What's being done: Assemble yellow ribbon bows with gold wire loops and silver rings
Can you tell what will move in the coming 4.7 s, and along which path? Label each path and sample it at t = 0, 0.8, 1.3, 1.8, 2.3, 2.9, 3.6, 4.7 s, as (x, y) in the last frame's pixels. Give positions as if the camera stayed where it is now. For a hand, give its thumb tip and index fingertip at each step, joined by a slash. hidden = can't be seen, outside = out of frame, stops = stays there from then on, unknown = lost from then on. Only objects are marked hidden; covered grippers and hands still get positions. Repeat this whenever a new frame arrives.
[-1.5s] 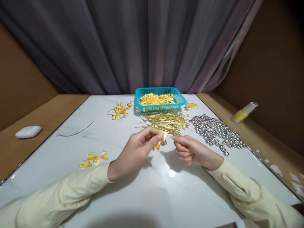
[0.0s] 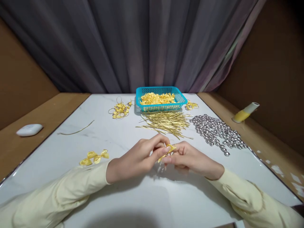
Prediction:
yellow ribbon bow with silver bell: (168, 152) (170, 148) (169, 149) (168, 145) (170, 152) (171, 154) (172, 153) (171, 158)
left hand: (168, 149)/(170, 152) (169, 148)/(169, 156) (169, 149)/(166, 158) (166, 146)/(163, 153) (168, 153)/(165, 159) (169, 152)/(167, 161) (167, 153)/(167, 160) (168, 156)/(167, 165)
right hand: (165, 161)/(165, 168) (166, 158)/(163, 163) (167, 160)/(164, 163) (177, 141)/(181, 152) (175, 149)/(177, 154) (168, 163)/(178, 165) (171, 160)/(177, 165) (171, 160)/(174, 169)

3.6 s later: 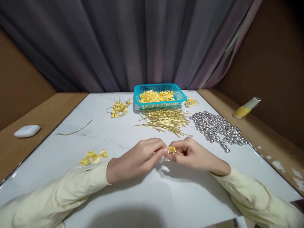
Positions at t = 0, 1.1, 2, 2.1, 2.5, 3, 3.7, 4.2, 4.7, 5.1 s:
yellow ribbon bow with silver bell: (171, 151) (170, 156) (169, 157) (172, 156) (168, 154) (169, 157) (162, 145) (161, 143) (162, 144) (162, 147)
left hand: (166, 151)/(166, 159) (167, 154)/(166, 163) (166, 156)/(165, 163) (166, 156)/(165, 163) (166, 152)/(165, 161) (167, 157)/(163, 165) (161, 143)/(156, 152) (160, 142)/(156, 150) (159, 145)/(157, 153) (160, 147)/(157, 155)
right hand: (170, 158)/(177, 163) (170, 158)/(173, 167) (171, 162)/(175, 169) (169, 165)/(171, 170) (168, 162)/(172, 166) (166, 164)/(173, 169) (168, 146)/(174, 155) (169, 139)/(178, 149) (169, 143)/(176, 152) (169, 144)/(176, 152)

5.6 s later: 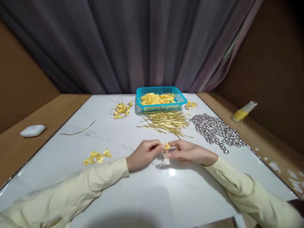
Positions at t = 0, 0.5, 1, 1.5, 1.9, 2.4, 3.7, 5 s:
yellow ribbon bow with silver bell: (165, 148) (166, 150) (165, 151) (167, 146) (166, 147) (166, 148) (158, 137) (152, 137)
left hand: (164, 146)/(163, 154) (166, 149)/(163, 158) (166, 148)/(162, 157) (167, 147)/(165, 154) (166, 147)/(163, 154) (165, 148)/(163, 154) (161, 136)/(163, 139) (147, 128)/(142, 135)
right hand: (167, 158)/(169, 156) (164, 156)/(168, 159) (167, 158)/(165, 160) (168, 152)/(172, 155) (168, 153)/(170, 156) (169, 154)/(171, 156) (168, 151)/(164, 146) (164, 116)/(164, 113)

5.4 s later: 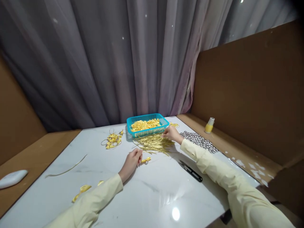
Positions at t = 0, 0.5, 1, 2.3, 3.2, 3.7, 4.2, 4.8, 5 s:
thin gold wire strand: (163, 136) (148, 151) (144, 162) (150, 154) (153, 174) (155, 178) (156, 180) stops
left hand: (144, 150)/(141, 158) (147, 153)/(146, 163) (149, 155)/(146, 165) (146, 150)/(147, 154) (150, 172)/(148, 176) (154, 176)/(152, 180) (155, 178)/(154, 183) stops
right hand: (161, 132)/(161, 130) (151, 153)/(152, 152) (149, 167)/(144, 165) (156, 152)/(153, 155) (159, 176)/(155, 176) (161, 182)/(158, 183) stops

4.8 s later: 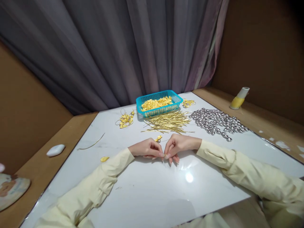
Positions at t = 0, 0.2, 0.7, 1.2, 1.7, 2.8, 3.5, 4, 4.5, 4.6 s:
thin gold wire strand: (164, 158) (165, 158) (165, 157) (165, 155) (164, 152) (166, 145) (169, 146) (169, 156) (166, 148) (164, 146)
left hand: (164, 156)/(162, 160) (163, 156)/(163, 160) (163, 155)/(165, 161) (163, 154)/(163, 161) (163, 150)/(164, 154) (169, 148)/(166, 146) (166, 149)/(166, 148) (165, 140)/(165, 147) (160, 142)/(158, 139) (161, 142)/(158, 138)
right hand: (169, 159)/(166, 160) (169, 160)/(166, 160) (168, 159)/(166, 159) (168, 158)/(167, 158) (168, 152)/(165, 151) (173, 143)/(170, 149) (174, 150)/(172, 150) (175, 157)/(172, 156) (168, 148)/(169, 149) (167, 147)/(168, 148)

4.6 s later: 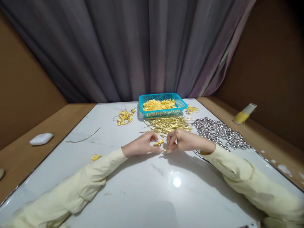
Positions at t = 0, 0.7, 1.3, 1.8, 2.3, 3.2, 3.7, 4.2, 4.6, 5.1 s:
yellow ribbon bow with silver bell: (159, 144) (164, 146) (165, 148) (167, 146) (166, 141) (170, 145) (170, 148) stops
thin gold wire strand: (165, 152) (164, 153) (166, 155) (181, 152) (178, 153) (173, 154) (171, 153) stops
left hand: (161, 147)/(159, 142) (165, 147)/(164, 148) (164, 148)/(170, 147) (163, 148)/(169, 144) (163, 144)/(168, 142) (168, 143)/(170, 142) (168, 147)/(174, 148) (170, 147)/(174, 148) (169, 147)/(174, 149) (168, 150)/(175, 151)
right hand: (168, 154)/(169, 154) (169, 152)/(168, 154) (171, 150)/(168, 154) (182, 151)/(182, 152) (180, 153)/(179, 154) (177, 153)/(178, 156) (174, 149)/(176, 153) (175, 149)/(175, 152) (174, 150)/(174, 153) (174, 150)/(173, 150)

